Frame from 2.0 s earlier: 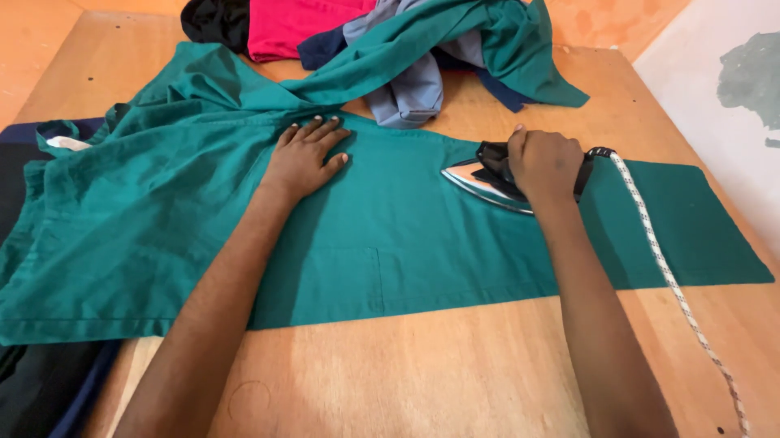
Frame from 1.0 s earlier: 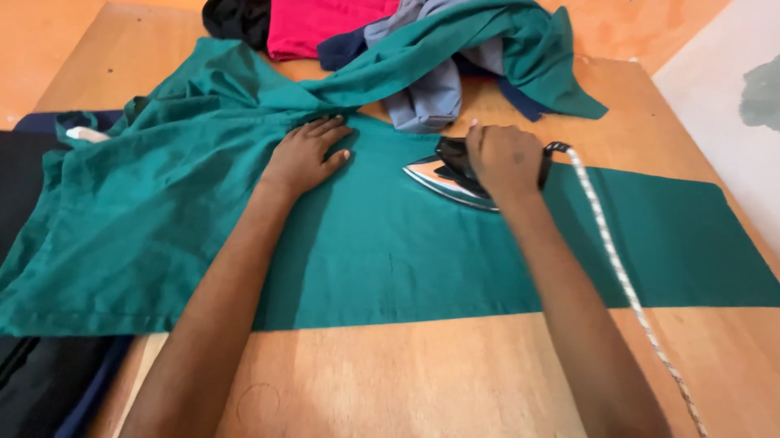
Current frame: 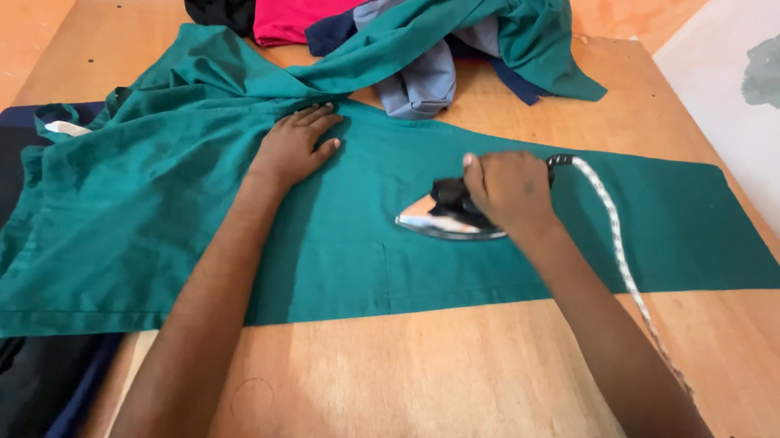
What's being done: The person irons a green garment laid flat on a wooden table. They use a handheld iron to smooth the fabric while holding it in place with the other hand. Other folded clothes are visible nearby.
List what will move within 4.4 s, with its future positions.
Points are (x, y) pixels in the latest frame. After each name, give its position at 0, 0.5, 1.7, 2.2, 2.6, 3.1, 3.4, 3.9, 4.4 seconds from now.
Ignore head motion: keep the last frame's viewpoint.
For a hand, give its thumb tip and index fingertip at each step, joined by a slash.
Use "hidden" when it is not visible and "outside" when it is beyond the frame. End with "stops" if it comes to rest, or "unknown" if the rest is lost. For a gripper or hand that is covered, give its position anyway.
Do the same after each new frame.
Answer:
black and silver corded iron: (469, 209) (503, 220) (533, 241) (692, 225) (577, 243) (721, 230) (647, 227) (687, 210) (653, 231)
left hand: (337, 144)/(339, 116) (336, 144)/(339, 116) (450, 209)/(457, 175) (449, 216)/(459, 183) stops
right hand: (472, 162)/(491, 183) (509, 172)/(525, 198) (549, 203)/(560, 224) (718, 181)/(724, 210) (592, 207)/(603, 230) (751, 191)/(750, 219) (667, 182)/(678, 207) (723, 161)/(726, 191) (677, 186)/(683, 213)

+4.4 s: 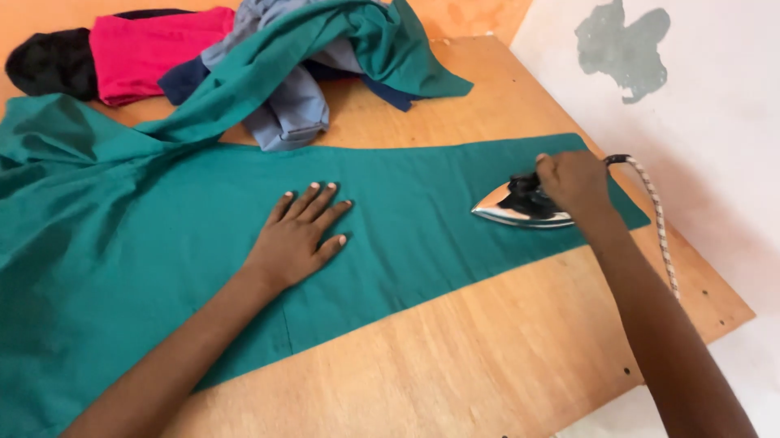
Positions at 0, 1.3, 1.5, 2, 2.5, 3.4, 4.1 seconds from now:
black and silver corded iron: (537, 201) (525, 190) (483, 179) (444, 176) (371, 169) (193, 191) (139, 218)
left hand: (342, 238)/(346, 201) (335, 240)/(341, 203) (335, 242)/(339, 204) (192, 236)/(194, 195) (112, 257)/(110, 212) (47, 261)/(34, 223) (23, 261)/(23, 226)
right hand: (543, 156)/(557, 178) (528, 143)/(543, 170) (489, 131)/(503, 149) (445, 126)/(462, 145) (364, 114)/(380, 139) (148, 133)/(194, 151) (83, 160)/(134, 174)

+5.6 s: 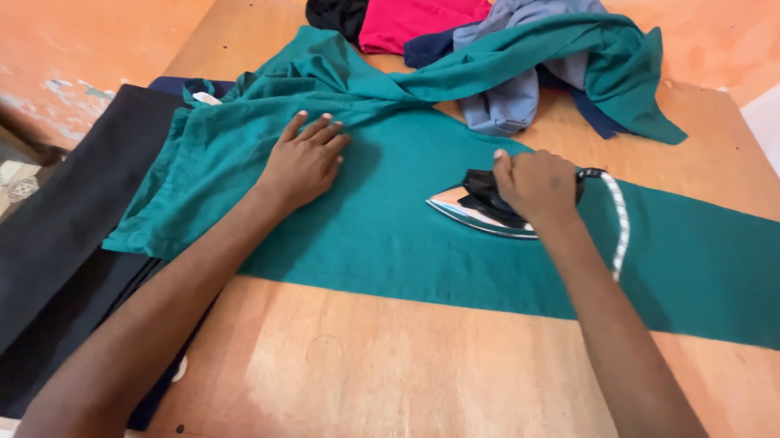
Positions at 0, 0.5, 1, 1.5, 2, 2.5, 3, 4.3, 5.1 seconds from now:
black and silver corded iron: (496, 204) (523, 235) (549, 271) (549, 272) (631, 284) outside (652, 257) (567, 173) (591, 259)
left hand: (343, 165)/(352, 139) (374, 195)/(386, 163) (379, 195)/(390, 162) (420, 237)/(439, 203) (421, 239)/(439, 204) (422, 238)/(443, 203) (426, 239)/(446, 204) (385, 184)/(395, 150) (382, 184)/(394, 153)
right hand: (498, 153)/(516, 178) (529, 182)/(553, 207) (557, 226)/(578, 252) (563, 233)/(582, 259) (652, 242)/(667, 272) outside (686, 210)/(693, 241) (586, 118)/(593, 143) (609, 216)/(624, 237)

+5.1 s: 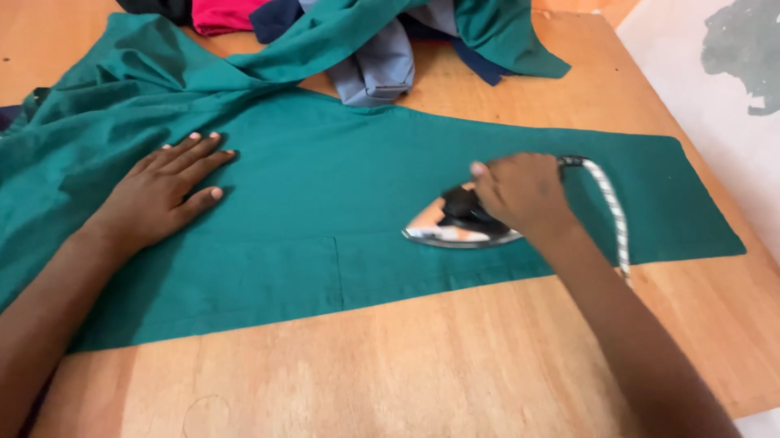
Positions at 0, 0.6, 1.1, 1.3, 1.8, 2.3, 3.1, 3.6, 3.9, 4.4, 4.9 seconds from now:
black and silver corded iron: (475, 215) (510, 217) (617, 205) (620, 219) (625, 205) (625, 185) (622, 162) (577, 157) (560, 150) (514, 145) (452, 135)
left hand: (222, 192)/(231, 150) (410, 206)/(414, 169) (448, 215)/(459, 177) (448, 213)/(461, 176) (453, 212)/(465, 174) (452, 211)/(464, 173) (453, 212)/(464, 174) (442, 205)/(449, 171) (334, 163)/(338, 129) (246, 148)/(250, 113) (238, 150)/(241, 116)
right hand: (481, 167)/(502, 184) (527, 175)/(541, 187) (642, 159)/(656, 189) (643, 178)/(656, 199) (649, 161)/(657, 188) (649, 141)/(652, 160) (650, 105)/(656, 130) (601, 101)/(605, 127) (582, 97)/(587, 125) (526, 87)/(539, 111) (457, 70)/(468, 98)

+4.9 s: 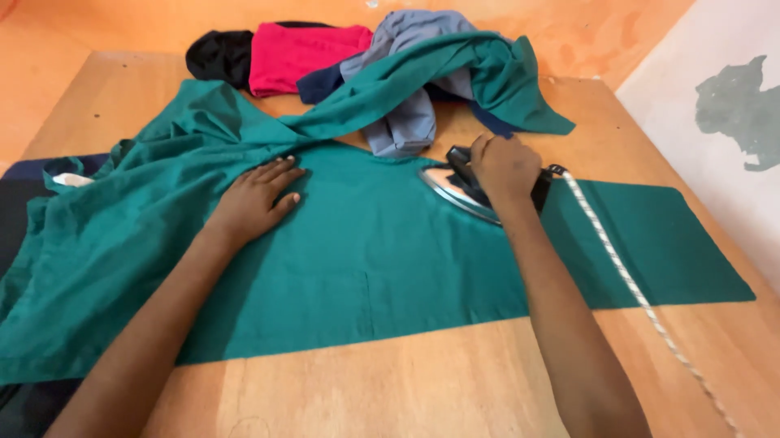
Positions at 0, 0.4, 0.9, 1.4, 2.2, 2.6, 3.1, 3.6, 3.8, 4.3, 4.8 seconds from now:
black and silver corded iron: (480, 187) (439, 185) (407, 183) (369, 175) (307, 176) (307, 169) (297, 185) (246, 229) (237, 234) (287, 228) (381, 238)
left hand: (297, 199)/(300, 170) (289, 198)/(292, 170) (282, 195)/(283, 167) (266, 189)/(269, 161) (217, 182)/(225, 168) (211, 183)/(222, 166) (208, 183)/(221, 166) (200, 184)/(214, 167) (201, 187)/(214, 168) (201, 185)/(214, 168) (198, 184)/(220, 171)
right hand: (485, 134)/(493, 156) (438, 131)/(453, 149) (399, 129)/(418, 148) (357, 118)/(379, 138) (285, 117)/(309, 135) (292, 111)/(310, 137) (272, 130)/(300, 146) (215, 177)/(254, 190) (209, 185)/(250, 197) (264, 176)/(298, 189) (369, 187)/(397, 205)

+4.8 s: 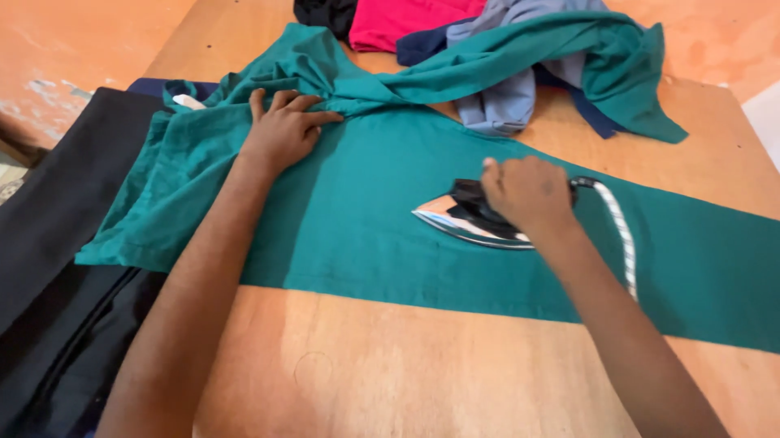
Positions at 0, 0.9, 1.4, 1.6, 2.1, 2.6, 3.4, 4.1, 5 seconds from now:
black and silver corded iron: (485, 215) (541, 273) (664, 281) (617, 275) (756, 294) (729, 275) (744, 259) (679, 232) (763, 266)
left hand: (317, 128)/(338, 120) (427, 193)/(440, 161) (432, 193)/(445, 161) (433, 193)/(449, 160) (437, 191)/(455, 159) (493, 231)/(505, 191) (531, 218)/(539, 198) (559, 214)/(574, 203) (525, 179)/(527, 146)
right hand: (487, 162)/(508, 185) (554, 226)/(571, 256) (686, 227)/(701, 259) (642, 232)/(657, 261) outside (768, 226)/(778, 257) outside (722, 185)/(720, 211) outside

